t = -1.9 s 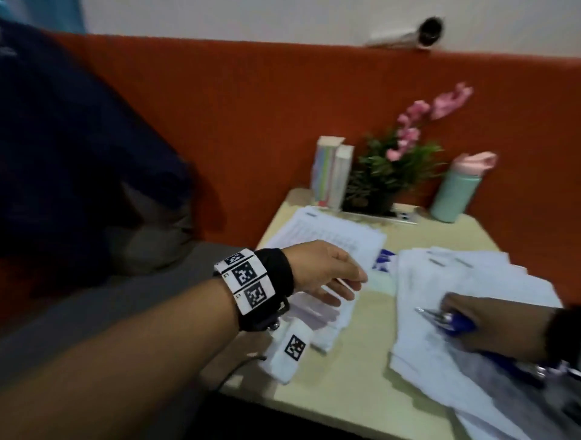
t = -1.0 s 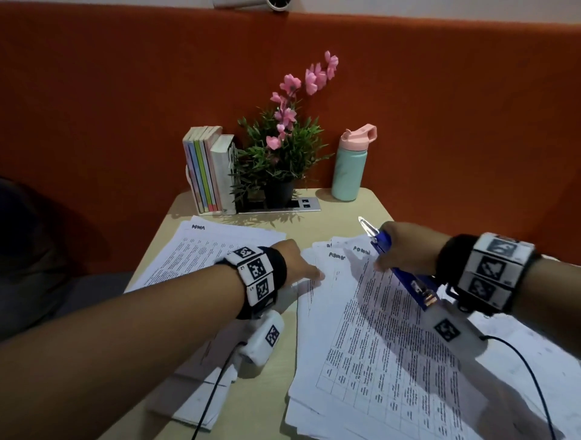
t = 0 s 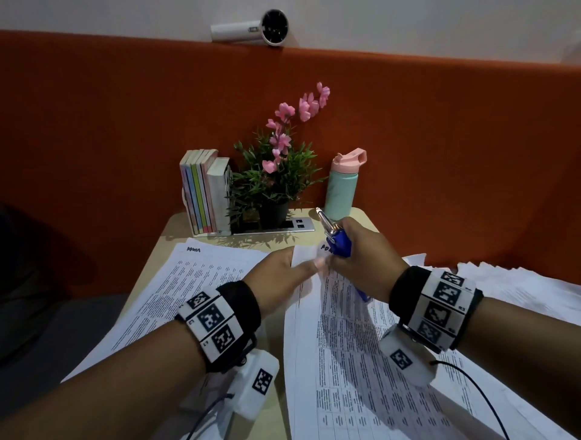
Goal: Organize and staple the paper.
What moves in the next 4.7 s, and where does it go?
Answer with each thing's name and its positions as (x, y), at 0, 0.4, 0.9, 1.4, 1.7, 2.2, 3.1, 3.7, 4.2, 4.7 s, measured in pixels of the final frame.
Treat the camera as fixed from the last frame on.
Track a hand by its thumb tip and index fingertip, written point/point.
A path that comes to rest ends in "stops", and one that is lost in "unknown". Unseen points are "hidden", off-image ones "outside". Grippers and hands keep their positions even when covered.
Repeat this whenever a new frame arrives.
blue stapler: (340, 246) (378, 299) (310, 331) stops
printed sheets marked ADMIN: (359, 354) (287, 343) (269, 334) (263, 313) (266, 314) (263, 314) (264, 318) (266, 317) (262, 318) (261, 318)
left hand: (320, 260)/(328, 259) (249, 262)/(243, 269) (232, 250)/(235, 243) (220, 225)/(230, 216) (223, 217)/(238, 217) (218, 214)/(241, 215) (229, 223)/(230, 228) (223, 225)/(220, 224) (223, 222)/(232, 216) (225, 225)/(236, 224)
right hand: (329, 255)/(332, 228) (350, 283)/(362, 273) (301, 242)/(299, 220) (242, 211)/(241, 210) (248, 209)/(242, 198) (240, 211)/(238, 204) (244, 220)/(236, 202) (244, 225)/(238, 208) (240, 212)/(227, 193) (241, 209)/(239, 208)

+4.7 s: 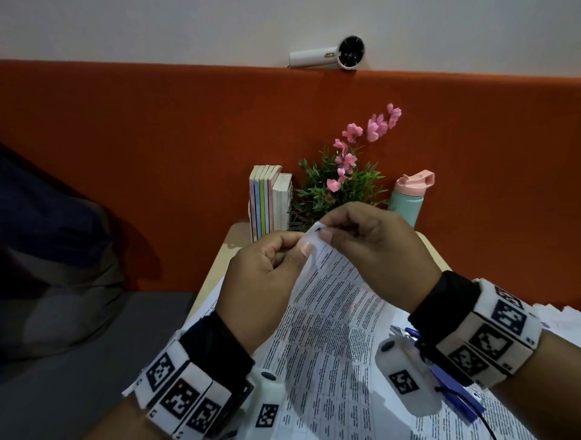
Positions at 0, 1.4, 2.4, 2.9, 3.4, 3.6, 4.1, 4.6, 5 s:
blue stapler: (451, 390) (421, 177) (429, 188) (444, 299) (429, 319) (429, 316) (441, 320) (456, 336) (481, 380)
printed sheets marked ADMIN: (329, 341) (344, 335) (323, 325) (266, 326) (262, 333) (269, 332) (259, 310) (264, 278) (264, 278)
printed sheets marked I.T.: (438, 396) (438, 396) (438, 396) (438, 396) (438, 396) (438, 396) (438, 396) (438, 396) (458, 422)
stack of white printed documents: hidden (222, 306) (222, 306) (222, 306) (221, 436) (230, 439) (246, 395) (279, 415) (279, 415)
left hand: (305, 245)/(313, 244) (321, 272)/(311, 303) (281, 251)/(288, 261) (222, 279)/(222, 285) (234, 291)/(217, 284) (234, 296)/(217, 284) (216, 288)/(206, 282) (308, 220)/(300, 221) (397, 334)/(379, 307)
right hand: (321, 231)/(320, 229) (428, 148)/(425, 148) (461, 131)/(438, 157) (443, 249)/(428, 274) (424, 274)/(414, 298) (423, 271)/(414, 295) (429, 275)/(423, 300) (444, 298)/(443, 319) (448, 333)/(441, 314)

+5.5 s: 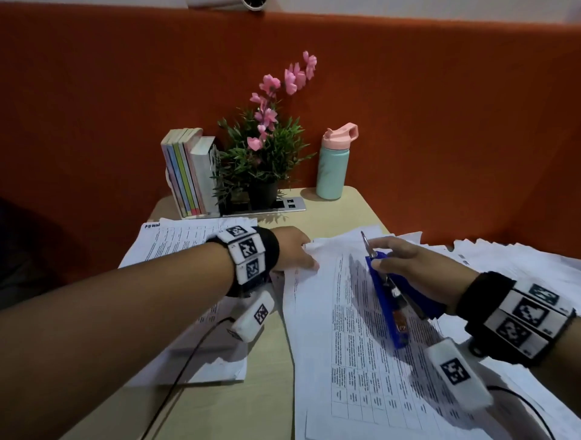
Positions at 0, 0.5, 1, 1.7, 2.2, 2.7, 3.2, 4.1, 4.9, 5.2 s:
blue stapler: (390, 298) (404, 321) (395, 332) (382, 334) (379, 332) (372, 334) (376, 338) (382, 321) (397, 353) (378, 350)
printed sheets marked I.T.: (363, 340) (357, 346) (357, 367) (357, 376) (357, 376) (357, 376) (357, 376) (351, 361) (356, 364) (356, 364)
left hand: (320, 264)/(302, 262) (283, 281)/(273, 274) (283, 336)/(252, 340) (300, 310)/(322, 281) (298, 311)/(320, 279) (298, 312)/(320, 284) (297, 314)/(318, 288) (288, 298)/(281, 288) (302, 297)/(302, 271) (284, 337)/(302, 283)
right hand: (373, 260)/(362, 249) (374, 281)/(350, 261) (353, 304)/(329, 293) (338, 306)/(315, 296) (332, 300)/(310, 291) (320, 299)/(295, 286) (314, 297)/(290, 284) (346, 278)/(322, 260) (348, 319)/(314, 303) (322, 321)/(289, 308)

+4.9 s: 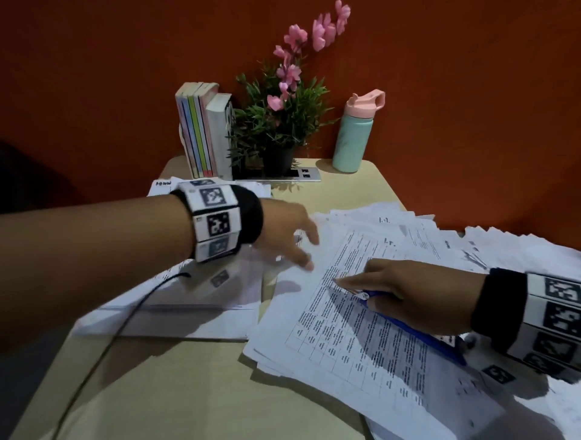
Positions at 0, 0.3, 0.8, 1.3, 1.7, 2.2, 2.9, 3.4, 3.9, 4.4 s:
blue stapler: (412, 327) (392, 322) (384, 309) (388, 310) (388, 308) (385, 308) (371, 307) (357, 302) hidden hidden
left hand: (317, 265)/(317, 240) (296, 303)/(315, 252) (295, 303)/(316, 252) (298, 303)/(321, 260) (299, 301)/(319, 257) (297, 301)/(317, 254) (297, 302)/(317, 255) (297, 303)/(316, 257) (297, 303)/(315, 258) (308, 302)/(325, 261)
right hand: (364, 289)/(329, 272) (336, 290)/(302, 275) (331, 279)/(296, 272) (330, 284)/(296, 273) (331, 284)/(296, 275) (336, 284)/(301, 279) (327, 285)/(295, 274) (325, 292)/(292, 276) (327, 295)/(293, 278) (327, 294)/(296, 284)

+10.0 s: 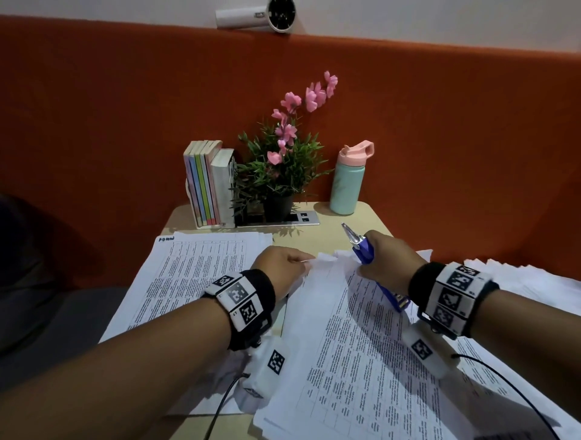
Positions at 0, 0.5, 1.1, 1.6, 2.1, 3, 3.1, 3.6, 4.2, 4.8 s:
blue stapler: (372, 263) (343, 260) (398, 317) (384, 338) stops
printed sheets marked I.T.: (363, 354) (354, 355) (295, 327) (291, 324) (288, 296) (285, 307) (286, 308) (285, 306) (284, 300) (292, 291)
left hand: (307, 263)/(315, 260) (316, 273)/(307, 255) (247, 250)/(250, 238) (261, 251)/(256, 233) (263, 218)/(276, 207) (264, 219)/(278, 213) (265, 222)/(278, 216) (255, 217)/(277, 216) (258, 228)/(262, 186) (252, 224)/(257, 233)
right hand: (361, 269)/(369, 257) (324, 264)/(333, 249) (371, 291)/(379, 285) (268, 226)/(266, 205) (285, 198)/(283, 198) (272, 207)/(274, 208) (273, 209)/(275, 209) (273, 206)/(278, 211) (251, 205)/(257, 204) (265, 198)/(273, 195)

